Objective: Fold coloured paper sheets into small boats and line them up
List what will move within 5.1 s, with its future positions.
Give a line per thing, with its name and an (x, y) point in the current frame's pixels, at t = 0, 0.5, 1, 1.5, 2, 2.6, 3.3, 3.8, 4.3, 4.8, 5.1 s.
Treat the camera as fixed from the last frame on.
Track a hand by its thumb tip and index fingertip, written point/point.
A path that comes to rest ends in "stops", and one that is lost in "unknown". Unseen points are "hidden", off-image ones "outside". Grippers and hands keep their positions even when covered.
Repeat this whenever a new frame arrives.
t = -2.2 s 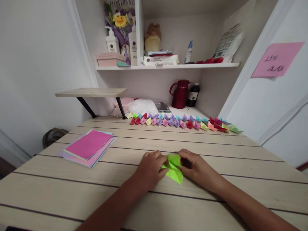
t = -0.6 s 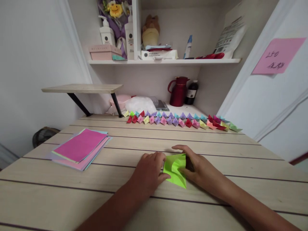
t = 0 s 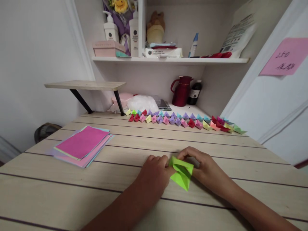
lime green folded paper: (181, 173) (183, 174) (180, 176) (183, 176) (181, 176) (183, 176) (181, 188) (180, 188) (178, 181) (182, 168) (179, 156)
left hand: (171, 173)/(171, 176) (165, 171)/(176, 156) (163, 172)/(172, 170) (178, 182)/(176, 177) (169, 171)/(167, 171) (180, 182)/(179, 176) (180, 188)/(172, 172) (182, 192)/(169, 174) (180, 183)/(171, 177) (179, 166)/(173, 164) (175, 156)/(168, 163)
right hand: (187, 166)/(180, 160) (195, 171)/(188, 170) (195, 174)/(187, 175) (188, 170)/(190, 174) (187, 168)/(187, 165) (188, 169)/(182, 162) (180, 176)/(175, 164) (178, 182)/(174, 170) (179, 176)/(182, 176) (179, 165)/(185, 169) (180, 164)/(179, 157)

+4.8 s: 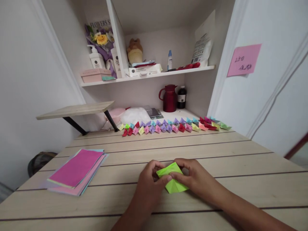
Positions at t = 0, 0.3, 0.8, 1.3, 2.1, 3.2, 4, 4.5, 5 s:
lime green folded paper: (172, 178) (167, 167) (167, 165) (169, 176) (163, 175) (168, 174) (169, 174) (166, 173) (165, 172)
left hand: (170, 176)/(165, 175) (163, 168)/(158, 175) (162, 167)/(159, 173) (166, 169)/(158, 175) (150, 164)/(156, 160) (162, 175)/(159, 178) (164, 181)/(170, 177) (164, 171)/(167, 176) (159, 176)/(162, 175)
right hand: (169, 176)/(175, 178) (167, 175)/(167, 168) (168, 173)/(164, 153) (169, 178)/(177, 181) (170, 174)/(173, 182) (174, 175)/(179, 176) (182, 184)/(173, 177) (175, 175)/(171, 176) (173, 173)/(170, 173)

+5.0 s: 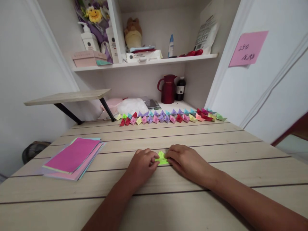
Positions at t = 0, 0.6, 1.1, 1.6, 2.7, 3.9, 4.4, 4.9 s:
lime green folded paper: (162, 158) (160, 158) (158, 142) (165, 139) (161, 148) (168, 143) (167, 142) (165, 150)
left hand: (156, 162)/(159, 161) (158, 159)/(160, 161) (138, 143)/(144, 145) (159, 137)/(152, 132) (158, 141)/(160, 146) (162, 149)/(156, 141) (164, 147)/(168, 150) (160, 150)/(162, 150)
right hand: (170, 159)/(166, 159) (164, 157)/(166, 160) (162, 142)/(163, 146) (168, 140)/(172, 144) (159, 149)/(163, 148) (170, 147)/(170, 146) (168, 147)/(170, 148) (169, 150)/(171, 151)

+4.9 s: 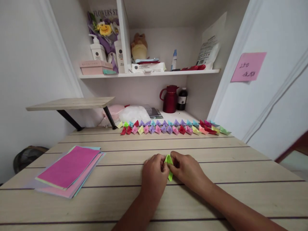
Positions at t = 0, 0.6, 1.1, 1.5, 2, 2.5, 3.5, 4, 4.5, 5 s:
lime green folded paper: (169, 166) (169, 168) (171, 169) (172, 170) (173, 172) (173, 173) (164, 151) (165, 149) (169, 154) (172, 157)
left hand: (163, 165)/(166, 166) (160, 167)/(164, 166) (161, 169)/(165, 170) (163, 169)/(165, 170) (170, 175)/(167, 179) (170, 172)/(165, 165) (161, 155)/(156, 159) (162, 154)/(158, 158) (166, 156)/(164, 159) (167, 159)/(169, 162)
right hand: (173, 166)/(176, 167) (173, 165)/(172, 163) (177, 168)/(171, 163) (177, 169)/(173, 163) (181, 174)/(179, 174) (179, 174)/(174, 166) (173, 151)/(172, 148) (179, 146)/(181, 149) (170, 157)/(168, 150) (176, 153)/(172, 138)

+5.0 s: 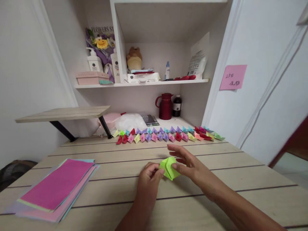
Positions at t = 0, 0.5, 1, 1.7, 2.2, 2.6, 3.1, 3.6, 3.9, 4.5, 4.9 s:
lime green folded paper: (169, 168) (177, 180) (166, 162) (167, 171) (164, 165) (162, 164) outside outside (173, 217) (180, 177) (178, 182)
left hand: (165, 170)/(166, 173) (170, 179)/(173, 187) (160, 167)/(162, 169) (167, 174)/(170, 181) (163, 168)/(165, 175) (164, 169)/(167, 171) (154, 171)/(160, 180) (149, 163)/(153, 162) (147, 162)/(149, 160) (173, 180)/(175, 168) (172, 178)/(169, 179)
right hand: (173, 163)/(169, 148) (171, 168)/(176, 171) (182, 150)/(181, 153) (170, 166)/(164, 166) (173, 159)/(168, 152) (168, 172)/(166, 163) (168, 171)/(164, 158) outside/(160, 215) (163, 199)/(164, 197) (171, 162)/(173, 167) (170, 164)/(172, 168)

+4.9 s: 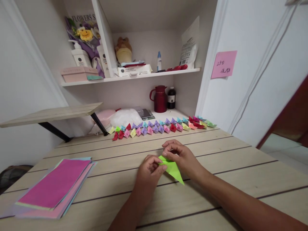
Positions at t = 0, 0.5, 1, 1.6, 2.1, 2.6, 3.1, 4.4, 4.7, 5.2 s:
lime green folded paper: (172, 169) (152, 154) (155, 158) (154, 159) (157, 159) (160, 153) (166, 152) (163, 157) stops
left hand: (166, 167)/(163, 167) (150, 156)/(144, 156) (153, 157)/(147, 152) (152, 157)/(149, 153) (161, 161)/(155, 161) (158, 157)/(156, 155) (157, 160)/(159, 163) (156, 160)/(159, 156) (154, 160)/(158, 158) (152, 159)/(150, 153)
right hand: (163, 154)/(166, 158) (161, 153)/(161, 152) (163, 152)/(160, 143) (160, 163)/(163, 164) (161, 164)/(161, 150) (159, 158)/(162, 160) (164, 158)/(162, 149) (162, 152)/(162, 160) stops

